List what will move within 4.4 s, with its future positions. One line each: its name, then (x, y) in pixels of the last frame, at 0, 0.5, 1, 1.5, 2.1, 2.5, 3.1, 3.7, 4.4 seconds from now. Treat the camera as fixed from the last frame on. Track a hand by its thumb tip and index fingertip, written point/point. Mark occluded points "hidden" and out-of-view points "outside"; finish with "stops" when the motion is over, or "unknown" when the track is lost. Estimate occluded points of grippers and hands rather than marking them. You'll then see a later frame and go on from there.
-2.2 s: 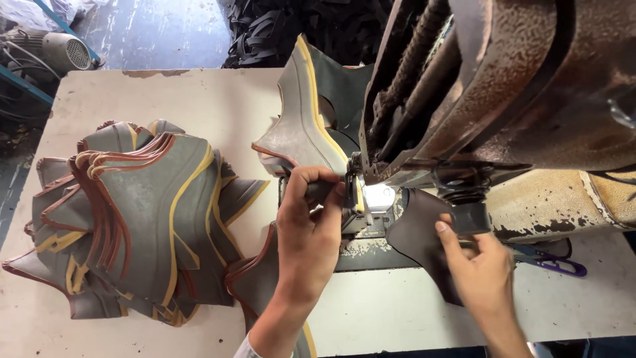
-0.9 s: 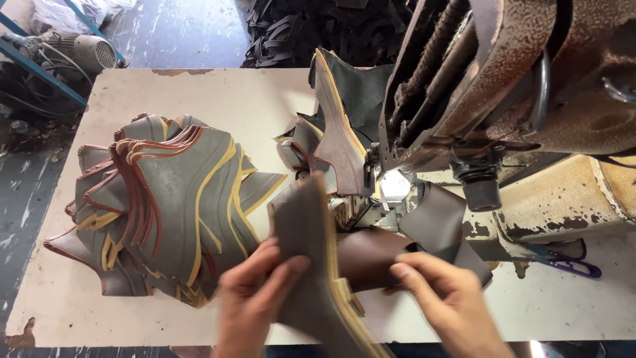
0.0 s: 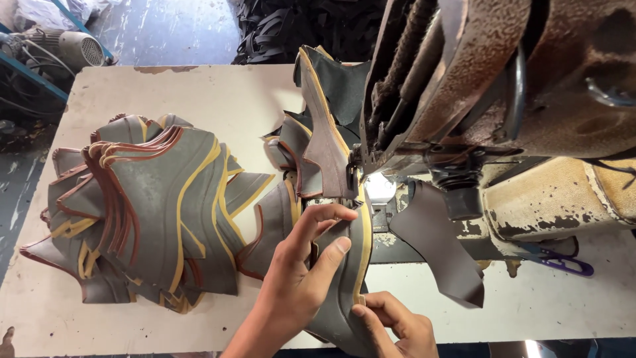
grey leather panel with yellow trim: (343, 278) (336, 267) (335, 205) (334, 173) (334, 167) (327, 164) stops
grey leather panel with yellow trim: (270, 227) (270, 227) (270, 227) (270, 227) (270, 227) (270, 227) (273, 271) (318, 248) (338, 273)
dark brown leather piece: (437, 239) (437, 239) (437, 239) (437, 239) (437, 239) (430, 227) (438, 239) (371, 297) hidden
left hand: (343, 242)/(348, 213) (339, 213)/(340, 189) (345, 236)/(341, 190) (346, 218)/(333, 177) (348, 192)/(343, 182) (303, 209)/(288, 184) (270, 256)/(260, 245) (327, 268)/(327, 243) (346, 233)/(343, 205)
right hand: (360, 312)/(357, 305) (362, 299)/(360, 296) (383, 249)/(377, 245) (375, 256)/(368, 249) (424, 219)/(419, 212) (450, 226)/(470, 234) (474, 227)/(485, 222) (358, 293)/(349, 280) (352, 308)/(352, 297)

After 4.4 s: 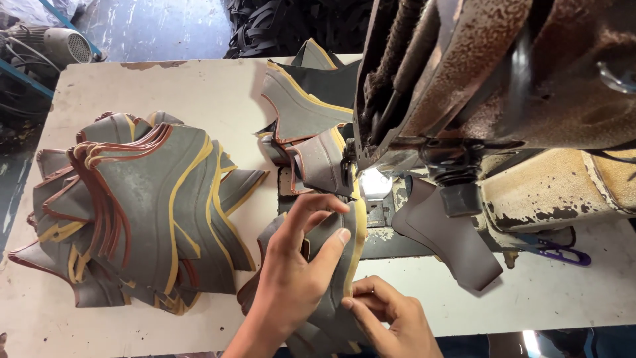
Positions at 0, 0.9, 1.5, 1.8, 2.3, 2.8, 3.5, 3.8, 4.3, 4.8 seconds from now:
grey leather panel with yellow trim: (336, 273) (330, 199) (324, 176) (323, 138) (326, 144) stops
grey leather panel with yellow trim: (306, 319) (306, 319) (306, 319) (306, 319) (306, 319) (294, 285) (317, 264) (327, 303) (330, 272) (328, 249)
dark brown leather piece: (447, 237) (447, 237) (447, 237) (447, 237) (439, 232) (404, 248) hidden hidden hidden hidden
left hand: (343, 233)/(339, 205) (340, 227)/(336, 186) (339, 234)/(333, 202) (344, 200)/(339, 184) (302, 230)/(284, 209) (295, 284)/(277, 262) (315, 279)/(314, 281) (320, 257)/(331, 226) (335, 222)/(334, 204) (333, 214)/(329, 181)
right hand: (351, 307)/(351, 296) (381, 233)/(376, 233) (359, 255)/(348, 253) (399, 234)/(392, 220) (470, 225)/(483, 227) (435, 258)/(429, 247) (357, 290)/(349, 279) (363, 320)/(355, 304) (346, 306)/(343, 304) (361, 270)/(354, 265)

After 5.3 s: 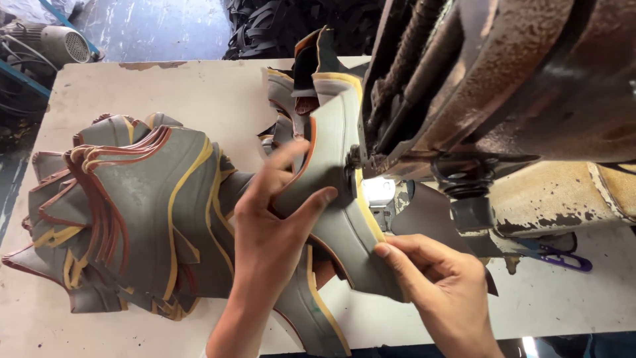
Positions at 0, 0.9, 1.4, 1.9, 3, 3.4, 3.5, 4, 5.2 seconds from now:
grey leather panel with yellow trim: (336, 189) (312, 108) (321, 103) (318, 73) stops
grey leather panel with yellow trim: (310, 313) (310, 313) (310, 313) (291, 274) (344, 283) (335, 283) (331, 278) (330, 239) (328, 149)
dark brown leather piece: (432, 219) (432, 219) (425, 228) (406, 242) (375, 297) hidden hidden hidden hidden
left hand: (333, 200)/(315, 156) (342, 184)/(337, 176) (321, 173)/(350, 157) (295, 290)/(273, 265) (337, 255)/(344, 219) (338, 238)/(340, 217) (337, 232)/(339, 211) (336, 253)/(334, 202) (340, 207)/(333, 188)
right hand: (385, 255)/(380, 246) (397, 221)/(383, 216) (441, 229)/(458, 228) (447, 258)/(444, 245) (364, 323)/(356, 305) (353, 313)/(350, 307) (351, 310)/(347, 304) (368, 268)/(359, 258) (361, 240)/(350, 240)

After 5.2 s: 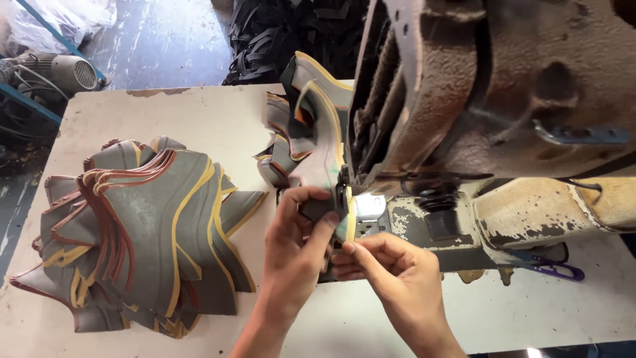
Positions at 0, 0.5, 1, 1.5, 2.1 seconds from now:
grey leather panel with yellow trim: (323, 80) (323, 80) (280, 81) (296, 70) (308, 90)
grey leather panel with yellow trim: (323, 164) (312, 168) (316, 176) (305, 171) (305, 171)
left hand: (335, 218)/(329, 200) (295, 198)/(281, 171) (292, 197)/(293, 166) (304, 259)/(286, 232) (323, 311)/(311, 289)
right hand: (356, 249)/(346, 249) (394, 247)/(385, 237) (355, 196)/(342, 169) (348, 179)/(330, 141) (317, 160)/(313, 117)

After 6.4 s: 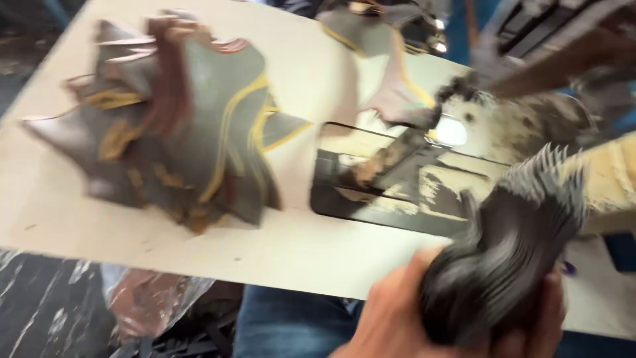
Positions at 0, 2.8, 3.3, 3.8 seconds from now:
stack of dark brown leather pieces: hidden (200, 313) outside (628, 234)
left hand: (462, 307)/(444, 244) (216, 317)/(205, 320) outside (553, 262)/(489, 183)

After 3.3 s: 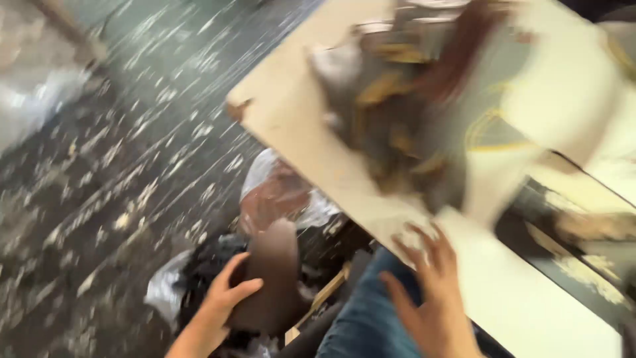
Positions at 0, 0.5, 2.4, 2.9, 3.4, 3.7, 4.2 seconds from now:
stack of dark brown leather pieces: (268, 278) outside outside stops
dark brown leather piece: hidden hidden hidden (516, 210) (620, 344) outside hidden
bunch of grey leather panels: (487, 89) (487, 89) outside (627, 101) outside stops
grey leather panel with yellow trim: hidden hidden outside (613, 52) (582, 115) outside outside
left hand: (259, 288)/(260, 262) outside outside (606, 121)/outside (562, 157)/(577, 123) (626, 263)/(615, 240) outside
right hand: (384, 278)/(396, 238) outside unknown

